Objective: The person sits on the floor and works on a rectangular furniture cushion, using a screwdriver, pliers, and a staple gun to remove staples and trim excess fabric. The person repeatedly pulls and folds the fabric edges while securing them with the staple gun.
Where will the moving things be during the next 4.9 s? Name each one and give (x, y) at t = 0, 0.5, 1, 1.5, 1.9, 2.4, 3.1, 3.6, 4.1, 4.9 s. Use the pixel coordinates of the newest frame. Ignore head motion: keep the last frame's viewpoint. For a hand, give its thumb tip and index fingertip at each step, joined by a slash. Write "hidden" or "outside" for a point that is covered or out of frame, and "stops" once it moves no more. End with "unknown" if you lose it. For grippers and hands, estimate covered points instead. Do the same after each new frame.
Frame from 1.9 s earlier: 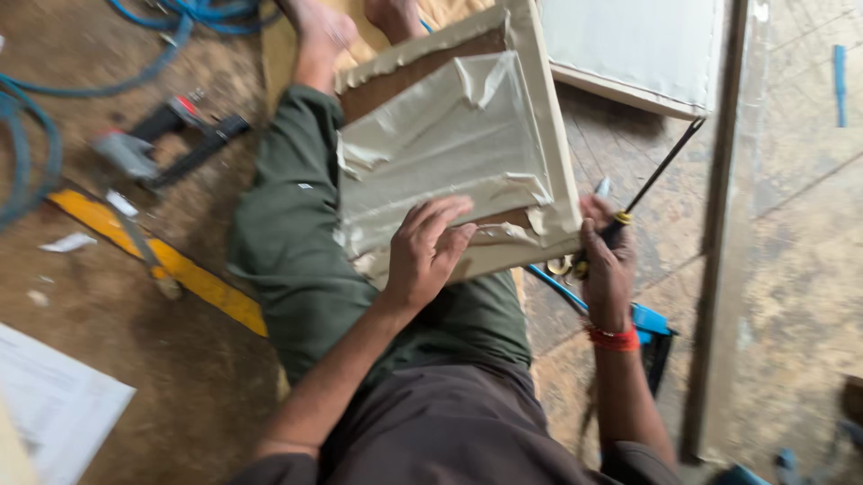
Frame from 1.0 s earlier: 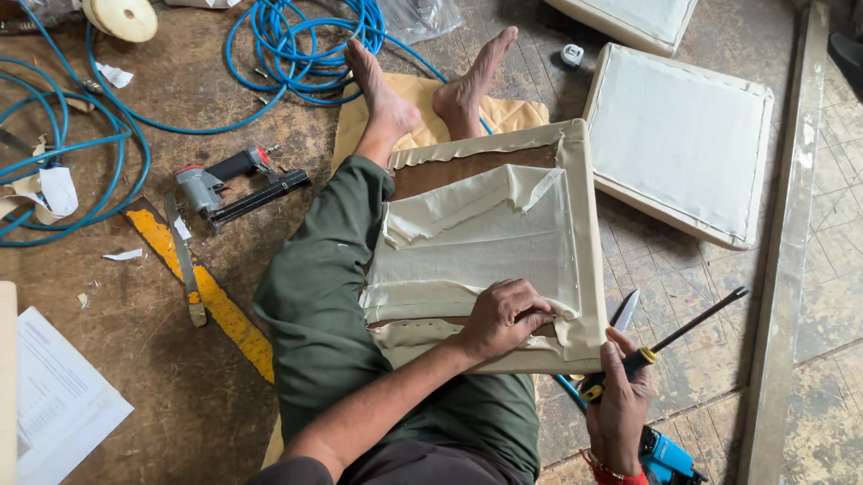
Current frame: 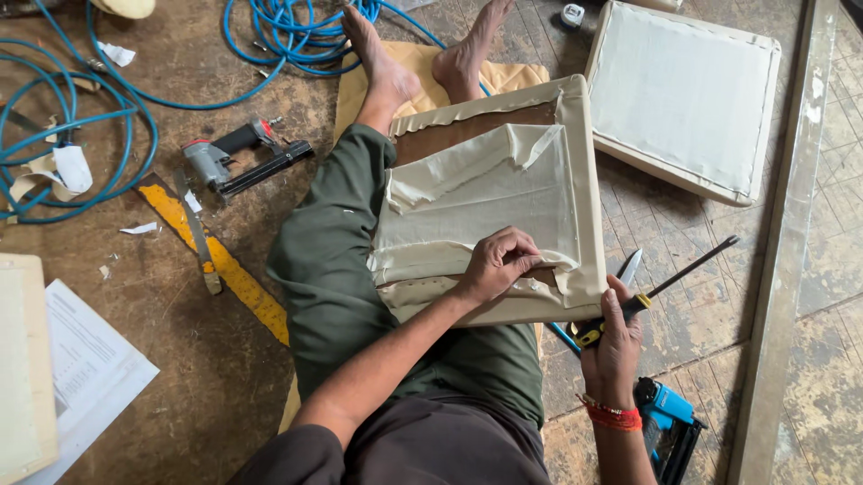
cream cushion with loose fabric and exposed wooden base: (488, 205) (488, 191) (479, 174) (474, 175) (480, 182) (476, 182) (470, 168) (469, 180) (475, 185) (481, 182)
forked screwdriver with black and yellow handle: (653, 294) (648, 292) (658, 309) (645, 294) (641, 284) (655, 307) (646, 310) (650, 316) (645, 339) (639, 352)
left hand: (538, 263)/(533, 256) (535, 247)/(534, 242) (539, 257)/(542, 259) (545, 251)/(543, 239) (552, 257)/(552, 255) (567, 213)/(560, 208) (623, 325)/(633, 272) (629, 301)/(639, 285) (618, 323)/(637, 310) (614, 326)/(627, 311)
right hand: (613, 298)/(611, 281) (611, 308)/(607, 291) (679, 349)/(686, 312) (663, 331)/(666, 294) (658, 319)/(659, 286) (675, 346)/(676, 310) (674, 350)/(665, 313) (672, 332)/(676, 325) (659, 346)/(655, 371) (649, 340)/(644, 372)

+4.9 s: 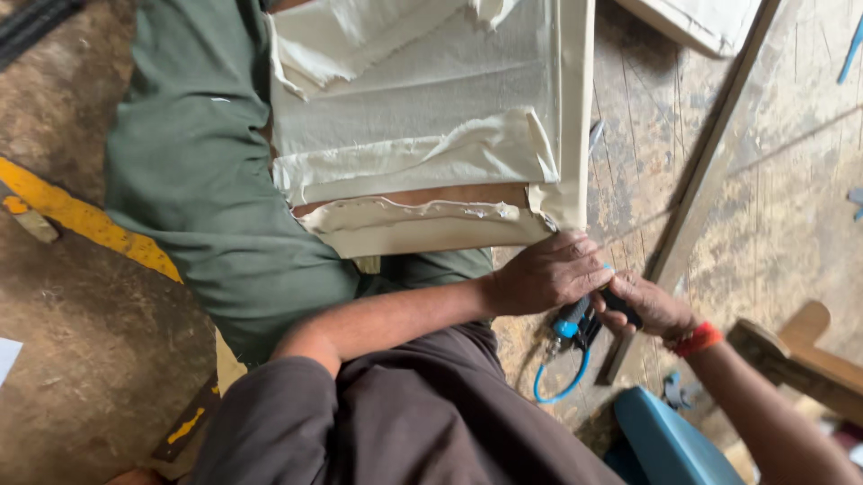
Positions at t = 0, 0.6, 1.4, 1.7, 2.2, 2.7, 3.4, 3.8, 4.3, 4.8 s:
cream cushion with loose fabric and exposed wooden base: (425, 94) (424, 96) (427, 96) (426, 97) (425, 99) (417, 100) (411, 93) (410, 91) (406, 101) (411, 91)
forked screwdriver with black and yellow handle: (601, 287) (609, 292) (609, 303) (617, 278) (660, 306) (621, 262) (620, 242) (626, 245) (598, 261) (600, 252)
left hand: (586, 282)/(602, 267) (507, 223)/(535, 212) (447, 179)/(453, 191) (516, 221)/(513, 201) (522, 232)/(532, 221) (530, 257)/(523, 238) (543, 255)/(545, 194) (543, 256)/(548, 193) (526, 243)/(538, 195) (526, 248)/(548, 202)
right hand: (614, 278)/(603, 306) (621, 334)/(631, 303) (635, 346)/(638, 307) (644, 325)/(643, 296) (680, 340)/(676, 306) (645, 302)/(644, 261) (646, 282)/(638, 237) (653, 279)/(646, 237) (622, 297)/(624, 270) (612, 282)/(623, 253)

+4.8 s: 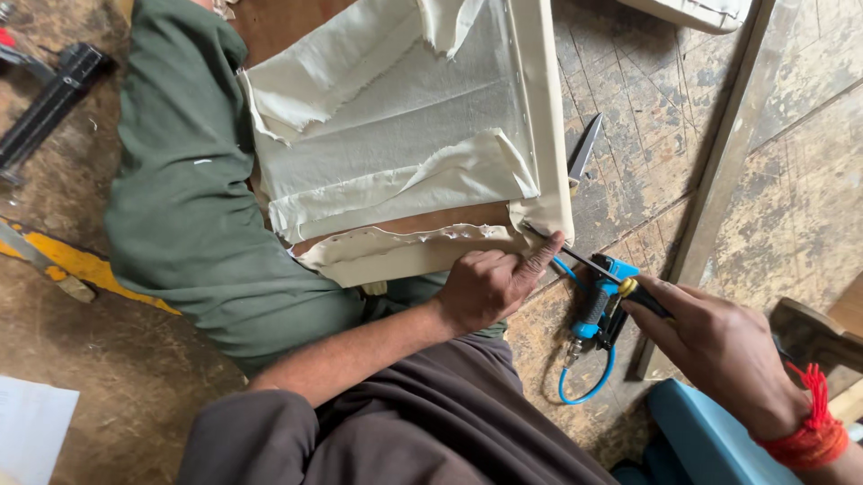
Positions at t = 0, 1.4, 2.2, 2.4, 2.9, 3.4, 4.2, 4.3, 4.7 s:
forked screwdriver with black and yellow handle: (615, 280) (624, 251) (577, 265) (598, 273) (582, 336) (527, 239) (551, 355) (550, 353) (560, 333)
left hand: (535, 275)/(555, 233) (534, 270)/(537, 228) (522, 274)/(535, 247) (506, 265)/(508, 243) (68, 214)/(81, 208) (344, 237)/(332, 217) (526, 211)/(533, 199) (528, 208)/(532, 194) (565, 204)/(563, 205)
right hand: (627, 315)/(640, 281) (639, 277)/(660, 262) (599, 253)/(594, 295) (620, 275)/(602, 315) (567, 354)/(567, 342) (530, 251)/(541, 242) (565, 389)/(555, 342) (561, 392)/(551, 346) (580, 374)/(562, 329)

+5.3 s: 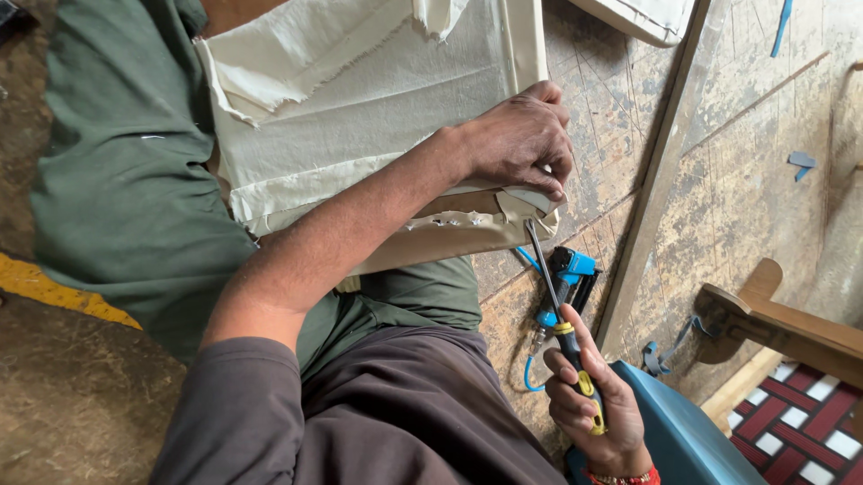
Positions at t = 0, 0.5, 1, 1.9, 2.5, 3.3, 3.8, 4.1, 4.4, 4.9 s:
cream cushion with loose fabric and exposed wooden base: (380, 105) (378, 103) (374, 105) (373, 104) (374, 93) (380, 92) (370, 87) stops
forked screwdriver with black and yellow handle: (560, 318) (549, 316) (548, 312) (553, 308) (547, 273) (534, 283) (529, 306) (498, 338) (522, 312) (530, 304)
left hand: (560, 209)/(552, 195) (557, 202)/(550, 188) (555, 200)/(547, 184) (560, 192)/(535, 180) (558, 194)/(545, 182) (555, 198)/(545, 185) (501, 161)/(509, 134) (366, 251)/(385, 247) outside outside
right hand: (593, 353)/(564, 305) (575, 348)/(560, 313) (562, 356)/(557, 311) (569, 346)/(557, 311) (551, 317)/(554, 280) (533, 320)/(545, 281) (524, 329)/(535, 298) (509, 364)/(506, 340) (542, 343)/(512, 319) (557, 342)/(538, 301)

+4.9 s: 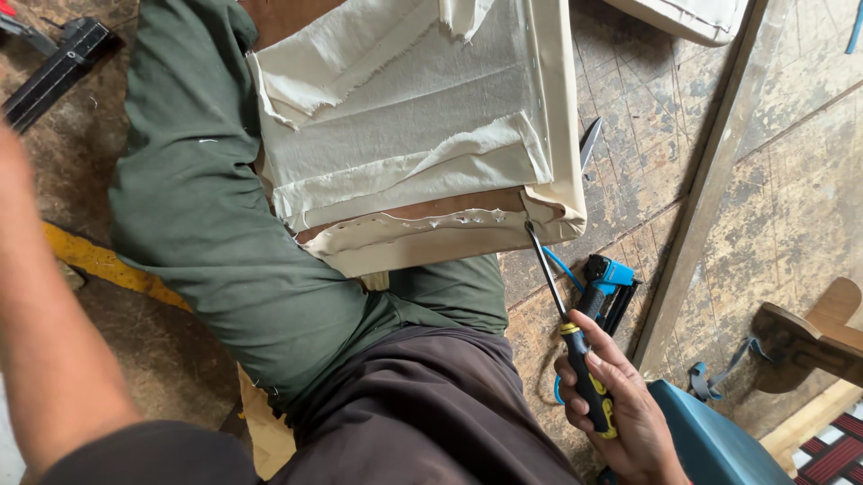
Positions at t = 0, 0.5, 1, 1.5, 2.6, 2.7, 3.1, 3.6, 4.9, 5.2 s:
cream cushion with loose fabric and exposed wooden base: (411, 105) (423, 103) (416, 111) (415, 112) (415, 106) (413, 106) (430, 94) (423, 94) (417, 80) (404, 80)
left hand: (46, 80)/(61, 80) (564, 359)/(601, 293) (571, 342)/(581, 295) (567, 340)/(579, 306) (559, 339)/(578, 309) (560, 337)/(581, 307) (547, 328)/(591, 296) (544, 304)/(582, 292) (562, 221)/(563, 187) (567, 192)/(566, 187)
right hand: (592, 358)/(573, 317) (585, 358)/(579, 318) (591, 342)/(576, 314) (576, 345)/(568, 317) (570, 344)/(572, 317) (563, 342)/(570, 315) (556, 334)/(542, 316) (557, 323)/(535, 317) (554, 349)/(553, 328) (577, 355)/(590, 312)

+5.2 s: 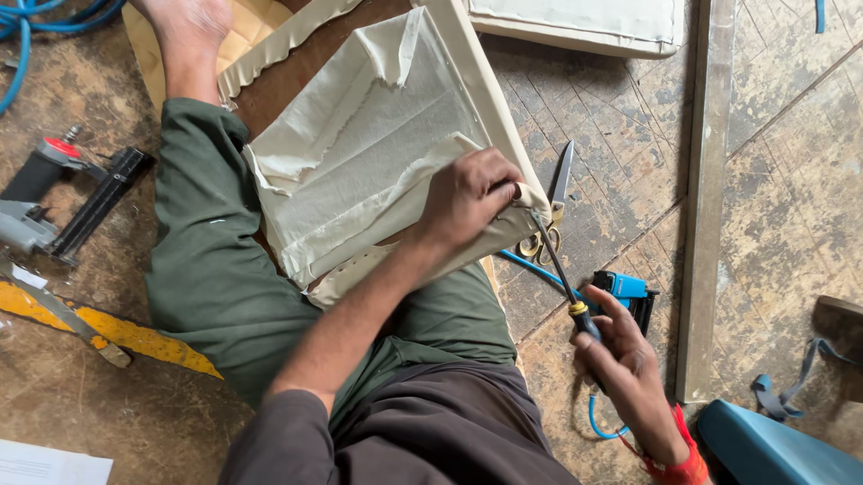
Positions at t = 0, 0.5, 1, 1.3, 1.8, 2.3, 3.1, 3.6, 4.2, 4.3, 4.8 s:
cream cushion with loose fabric and exposed wooden base: (380, 145) (367, 146) (365, 150) (371, 154) (364, 149) (368, 147) (367, 138) (377, 126) (371, 128) (376, 126) (358, 123)
forked screwdriver with black and yellow handle: (573, 299) (587, 292) (589, 278) (586, 275) (561, 288) (562, 294) (557, 289) (557, 217) (556, 120) (558, 117) (568, 133)
left hand: (521, 189)/(518, 185) (532, 184)/(537, 183) (531, 167)/(534, 177) (535, 170)/(508, 173) (536, 173)/(517, 183) (547, 177)/(529, 180) (535, 180)/(521, 179) (482, 205)/(482, 198) (494, 221)/(480, 233) (494, 224)/(480, 232) (502, 187)/(492, 171)
right hand: (581, 339)/(587, 297) (607, 344)/(608, 296) (611, 331)/(611, 278) (602, 332)/(602, 277) (569, 335)/(580, 292) (554, 325)/(559, 295) (557, 320)/(558, 313) (521, 253)/(561, 230) (514, 172)/(532, 164) (515, 172)/(531, 166) (545, 188)/(546, 177)

